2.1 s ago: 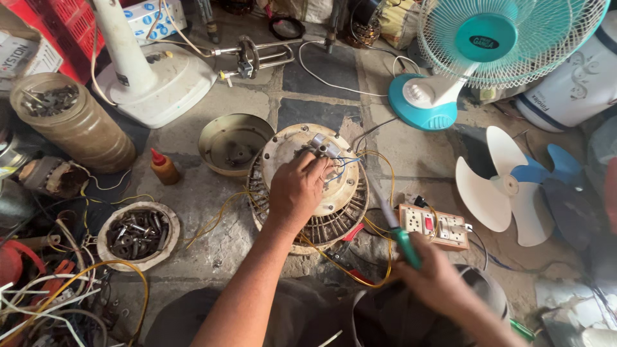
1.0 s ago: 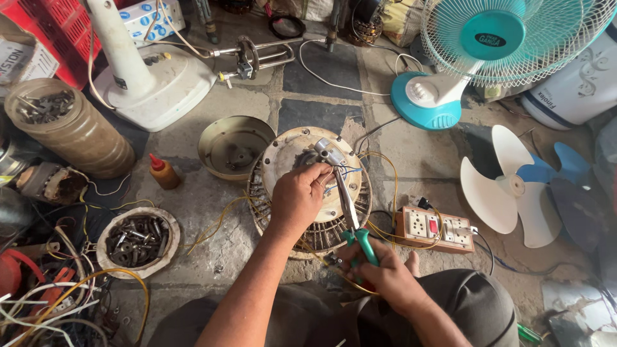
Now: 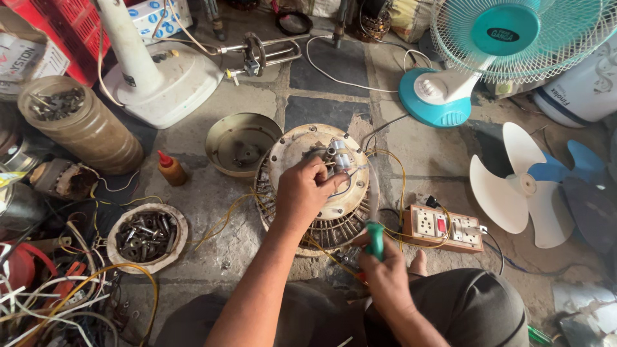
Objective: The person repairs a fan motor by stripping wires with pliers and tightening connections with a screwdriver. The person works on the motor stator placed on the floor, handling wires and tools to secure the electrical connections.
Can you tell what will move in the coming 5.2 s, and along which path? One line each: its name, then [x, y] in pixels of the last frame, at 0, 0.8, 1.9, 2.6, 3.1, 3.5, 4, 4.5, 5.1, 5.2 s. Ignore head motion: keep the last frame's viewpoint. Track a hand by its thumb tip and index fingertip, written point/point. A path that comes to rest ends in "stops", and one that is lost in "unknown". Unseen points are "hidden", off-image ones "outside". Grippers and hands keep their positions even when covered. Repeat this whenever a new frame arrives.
green-handled long-nose pliers: [374, 227] [368, 222] [460, 173] [372, 250] [373, 219] [380, 215] [373, 218] [515, 174] [373, 224] [370, 217]
left hand: [347, 178]/[323, 180] [333, 174]/[332, 168] [325, 173]/[319, 175] [332, 173]/[330, 170] [330, 171]/[329, 169] [332, 173]/[330, 170] [331, 168]/[327, 171] [324, 165]/[319, 168] stops
right hand: [361, 257]/[356, 244] [374, 254]/[367, 229] [434, 218]/[433, 205] [384, 281]/[378, 265] [385, 246]/[379, 224] [391, 238]/[386, 218] [383, 249]/[371, 228] [444, 194]/[434, 183] [385, 254]/[375, 229] [382, 245]/[372, 221]

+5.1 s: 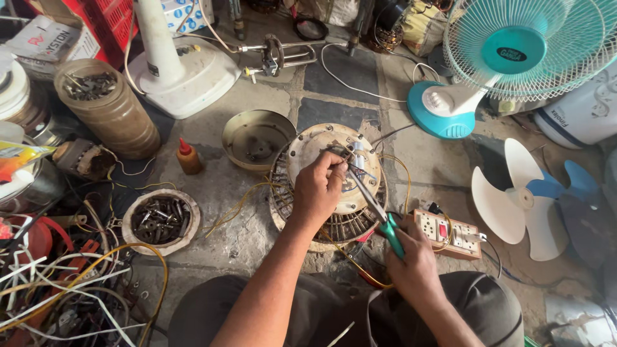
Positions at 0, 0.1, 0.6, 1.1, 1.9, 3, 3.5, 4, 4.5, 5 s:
green-handled long-nose pliers: [384, 222] [381, 215] [385, 208] [387, 202] [370, 182] [371, 174] [367, 176] [411, 174] [379, 210] [384, 210]
left hand: [345, 164]/[342, 164] [344, 165]/[341, 164] [344, 166]/[341, 166] [351, 164]/[350, 160] [343, 168]/[349, 163] [345, 168]/[349, 162] [349, 168]/[350, 163] [351, 169]/[352, 164] [345, 165]/[349, 164] [370, 181]/[349, 168]
right hand: [394, 251]/[385, 227] [391, 242]/[382, 219] [397, 233]/[391, 211] [396, 229]/[382, 215] [381, 209]/[368, 192] [386, 207]/[379, 180] [384, 209]/[378, 180] [386, 205]/[385, 195] [387, 236]/[384, 214] [394, 236]/[382, 221]

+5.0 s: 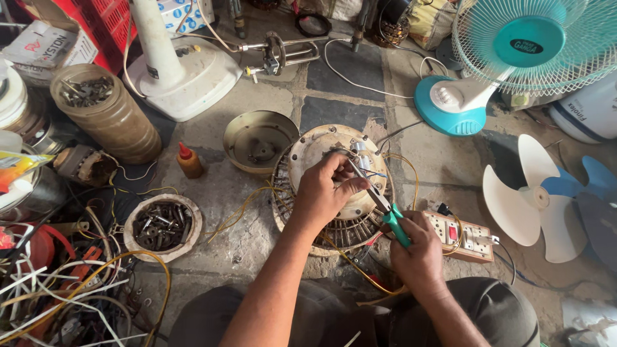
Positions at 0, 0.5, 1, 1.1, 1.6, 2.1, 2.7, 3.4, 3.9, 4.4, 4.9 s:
green-handled long-nose pliers: [389, 213] [431, 198] [412, 237] [403, 223] [420, 194] [392, 238] [392, 274] [386, 304] [371, 287] stops
round cream fan motor with lead wires: [336, 172] [341, 169] [334, 169] [334, 170] [335, 172] [335, 174] [336, 173] [333, 165] [335, 160] [341, 173] [342, 189]
left hand: [372, 184]/[350, 170] [371, 174]/[346, 177] [341, 165]/[340, 160] [340, 166]/[339, 159] [347, 173]/[346, 166] [348, 171]/[347, 166] [339, 165]/[344, 160] [330, 154]/[327, 149] [305, 128]/[301, 122] [315, 187]/[293, 176] [334, 217]/[337, 204]
right hand: [399, 240]/[386, 224] [402, 228]/[403, 214] [414, 261]/[408, 244] [412, 249]/[408, 230] [448, 226]/[431, 200] [412, 283]/[409, 269] [392, 323]/[390, 314] [399, 338]/[399, 310] [389, 225]/[395, 205] [387, 180]/[389, 165] [358, 196]/[367, 180]

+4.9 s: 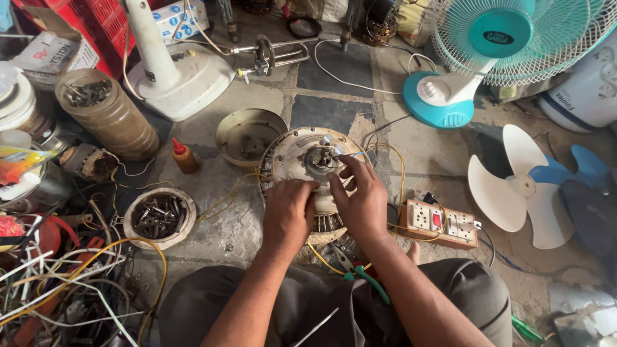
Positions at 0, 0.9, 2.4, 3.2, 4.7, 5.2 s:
left hand: [314, 197]/[315, 185] [317, 173]/[314, 169] [330, 168]/[327, 173] [329, 168]/[326, 174] [310, 164]/[310, 156] [326, 168]/[335, 161]
right hand: [334, 176]/[341, 161] [340, 190]/[346, 188] [333, 152]/[331, 154] [329, 155]/[328, 163] [357, 177]/[359, 173] [352, 169]/[352, 171]

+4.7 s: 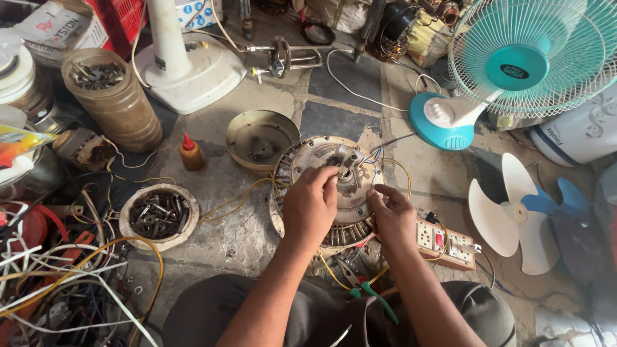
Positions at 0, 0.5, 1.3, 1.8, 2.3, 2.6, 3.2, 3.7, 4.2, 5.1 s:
left hand: [334, 179]/[335, 170] [350, 184]/[359, 177] [350, 176]/[354, 169] [351, 176]/[357, 173] [357, 179]/[361, 178] [354, 179]/[362, 175] stops
right hand: [372, 194]/[373, 190] [369, 186]/[366, 188] [365, 182]/[367, 176] [368, 180]/[367, 179] [371, 180]/[376, 180] [374, 179]/[371, 179] [375, 177]/[369, 178] [371, 182]/[373, 182] [371, 183]/[375, 182] [375, 185]/[374, 187]

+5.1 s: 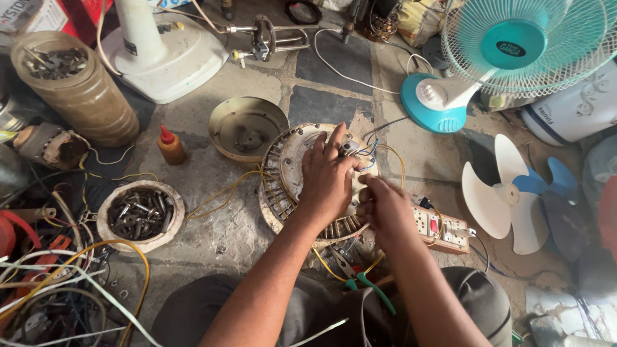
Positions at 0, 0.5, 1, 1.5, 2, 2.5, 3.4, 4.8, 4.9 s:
round cream fan motor with lead wires: [328, 171] [328, 171] [337, 163] [364, 175] [365, 176] [350, 171] [328, 169] [341, 167] [342, 167]
small yellow lighter: hidden hidden hidden hidden hidden [396, 224] [350, 186] [363, 169] [363, 169]
left hand: [349, 172]/[358, 167] [348, 173]/[357, 159] [361, 170]/[353, 167] [355, 177]/[357, 179] [348, 185]/[344, 182] [348, 175]/[343, 167] [329, 176]/[329, 171] [332, 167]/[333, 154] [333, 167]/[334, 154]
right hand: [368, 178]/[367, 180] [366, 182]/[360, 187] [443, 247]/[437, 245] outside outside [382, 221]/[382, 199] [342, 177]/[339, 164] [351, 170]/[354, 161] [352, 170]/[353, 162]

